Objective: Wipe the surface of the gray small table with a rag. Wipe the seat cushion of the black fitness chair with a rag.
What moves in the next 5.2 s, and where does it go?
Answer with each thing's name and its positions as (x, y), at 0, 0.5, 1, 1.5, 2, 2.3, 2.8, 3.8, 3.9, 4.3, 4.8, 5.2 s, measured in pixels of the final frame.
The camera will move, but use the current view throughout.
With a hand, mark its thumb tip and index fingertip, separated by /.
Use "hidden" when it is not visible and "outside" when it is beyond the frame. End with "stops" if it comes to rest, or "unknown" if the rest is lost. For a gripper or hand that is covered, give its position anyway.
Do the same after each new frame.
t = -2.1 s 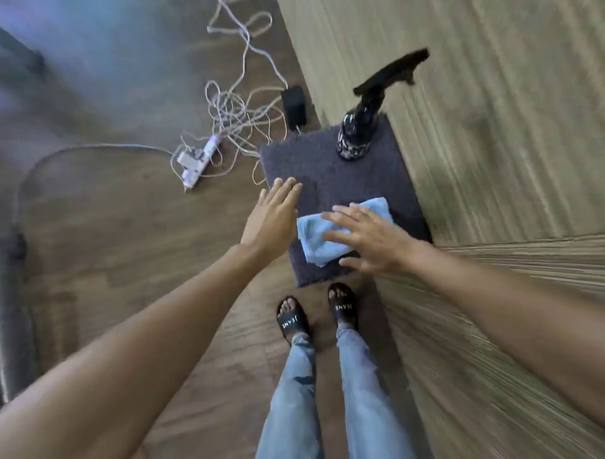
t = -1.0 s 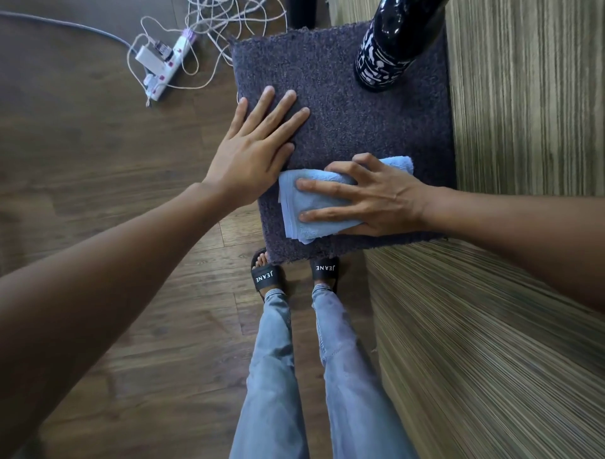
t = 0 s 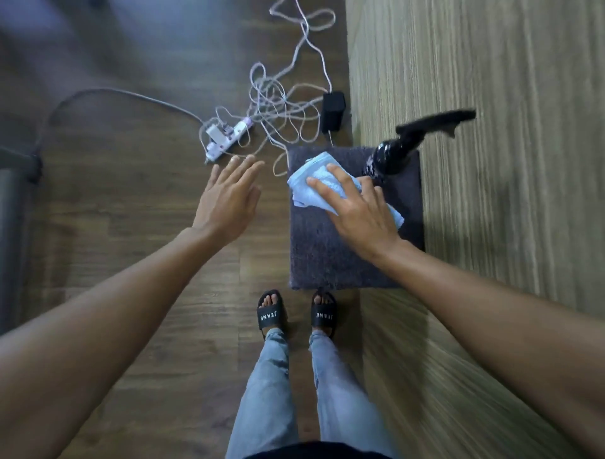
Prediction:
light blue rag: (342, 195) (161, 62) outside outside outside outside outside outside outside outside outside outside
left hand: (251, 183)/(253, 158) (32, 71)/(19, 31) outside outside outside outside outside outside outside outside outside outside
right hand: (338, 201)/(313, 173) (129, 52)/(96, 2) outside outside outside outside outside outside outside outside outside outside

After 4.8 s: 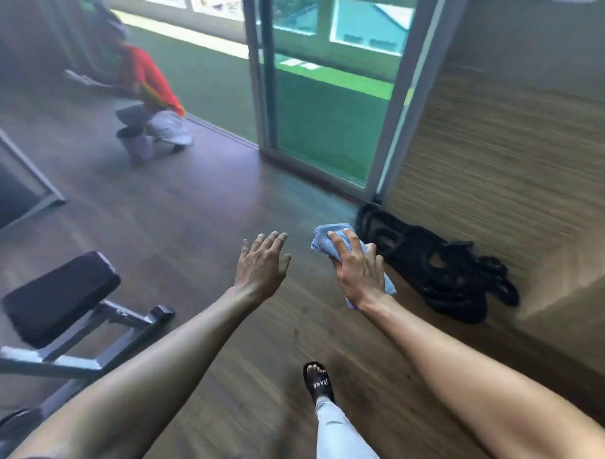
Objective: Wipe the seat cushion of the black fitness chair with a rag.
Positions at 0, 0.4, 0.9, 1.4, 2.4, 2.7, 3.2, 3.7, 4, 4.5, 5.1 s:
light blue rag: (352, 263) (243, 179) (101, 166) (27, 194) (80, 261) (44, 279) (40, 280) (65, 273) (23, 301) (63, 275) (47, 292)
left hand: (284, 250)/(280, 227) (183, 190)/(170, 179) (54, 193)/(33, 189) (11, 241)/outside (83, 287)/(70, 301) (83, 287)/(70, 301) (82, 287)/(70, 300) (83, 288)/(70, 301) (83, 288)/(69, 300) (75, 285)/(60, 298) (40, 293)/(20, 308)
right hand: (329, 250)/(328, 230) (222, 180)/(213, 167) (89, 173)/(72, 167) (21, 207)/outside (84, 270)/(68, 275) (44, 291)/(27, 297) (47, 289)/(31, 296) (68, 284)/(51, 291) (20, 316)/outside (49, 282)/(40, 292) (24, 293)/(8, 303)

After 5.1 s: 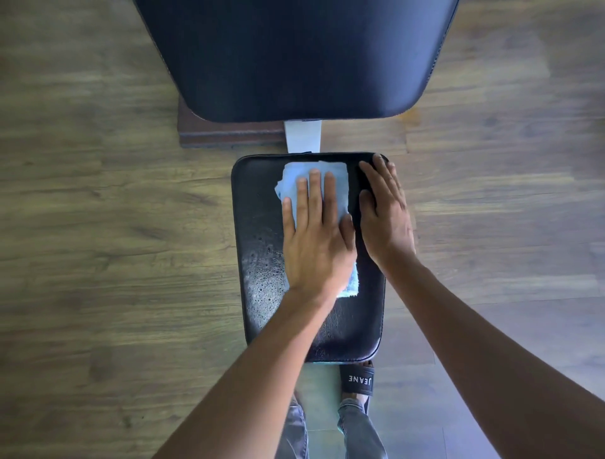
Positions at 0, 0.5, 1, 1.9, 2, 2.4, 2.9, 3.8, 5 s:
light blue rag: (318, 229) (283, 189) (255, 232) (329, 296) (329, 297) (271, 293) (324, 300) (332, 283) hidden
left hand: (341, 216)/(322, 177) (305, 174)/(292, 139) (281, 218)/(259, 183) (364, 284)/(341, 242) (362, 285)/(342, 242) (297, 276)/(270, 241) (277, 277)/(268, 246) (264, 282)/(251, 249) outside
right hand: (370, 193)/(367, 163) (355, 192)/(366, 161) (356, 191)/(366, 160) (360, 189)/(365, 165) (360, 190)/(362, 167) (365, 183)/(366, 164) (335, 289)/(343, 258) (307, 295)/(309, 255) unknown

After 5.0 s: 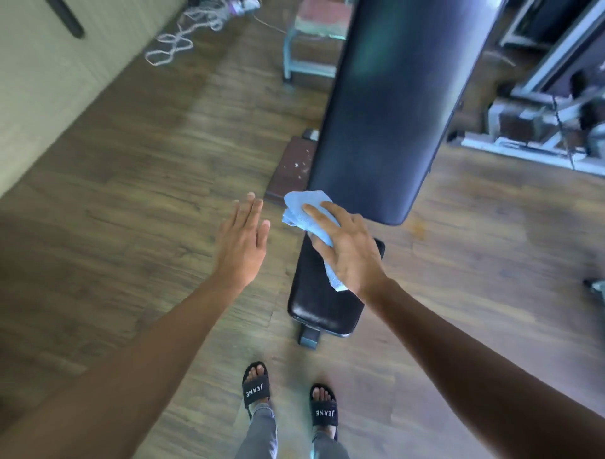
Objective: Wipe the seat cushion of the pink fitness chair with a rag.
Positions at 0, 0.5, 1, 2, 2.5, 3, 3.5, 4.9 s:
light blue rag: (326, 235) (109, 174) outside outside outside outside outside (305, 19)
left hand: (265, 221)/(257, 207) outside outside outside outside outside outside (323, 9)/(331, 12)
right hand: (315, 233)/(308, 205) (100, 185)/(50, 149) outside outside outside outside outside (302, 19)/(314, 16)

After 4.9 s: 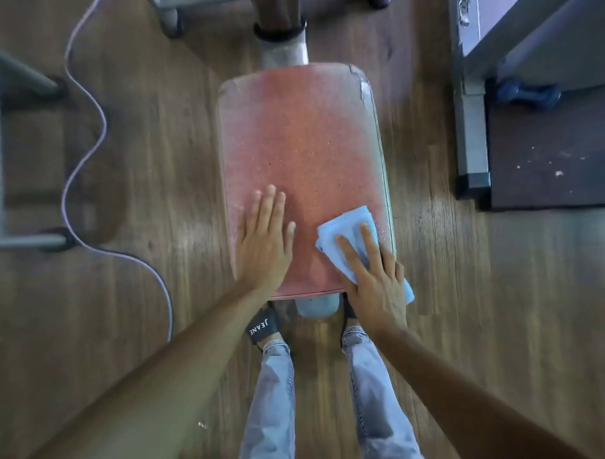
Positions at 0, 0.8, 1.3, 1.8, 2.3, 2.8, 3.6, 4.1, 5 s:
light blue rag: (362, 260) (337, 77) (340, 251) (310, 89) (317, 189) (314, 175) (228, 121) (240, 214) (330, 237)
left hand: (288, 221)/(277, 194) (282, 212)/(268, 184) (282, 212)/(268, 185) (283, 213)/(269, 184) (276, 209)/(266, 181) (325, 163)/(306, 134) (244, 114)/(228, 81) (256, 206)/(239, 172) (352, 229)/(337, 195)
right hand: (355, 273)/(345, 235) (314, 72)/(320, 51) (320, 261)/(323, 229) (289, 83)/(295, 58) (302, 178)/(310, 154) (364, 143)/(358, 116) (339, 117)/(345, 90) (340, 118)/(346, 91) (362, 181)/(360, 159)

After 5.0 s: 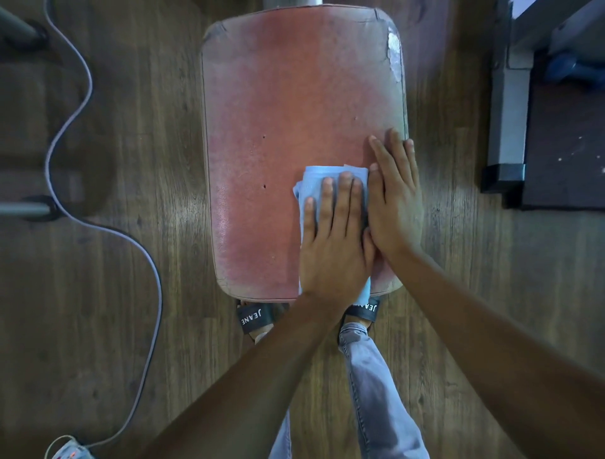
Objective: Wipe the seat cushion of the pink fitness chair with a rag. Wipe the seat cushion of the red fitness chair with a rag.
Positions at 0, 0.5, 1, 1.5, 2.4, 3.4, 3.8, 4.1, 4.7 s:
light blue rag: (334, 235) (242, 145) (240, 129) (314, 138) (327, 125) (333, 126) (332, 123) (323, 71) hidden
left hand: (361, 225)/(346, 183) (261, 136)/(239, 92) (267, 119)/(245, 73) (339, 134)/(331, 85) (286, 113)/(278, 80) (259, 148)/(247, 110) (258, 145)/(246, 107) (190, 93)/(170, 50) unknown
right hand: (378, 166)/(378, 138) (367, 169)/(378, 136) (349, 101)/(358, 63) (368, 92)/(368, 61) (329, 107)/(340, 70) (320, 132)/(318, 87) (336, 130)/(316, 81) (327, 87)/(288, 1) unknown

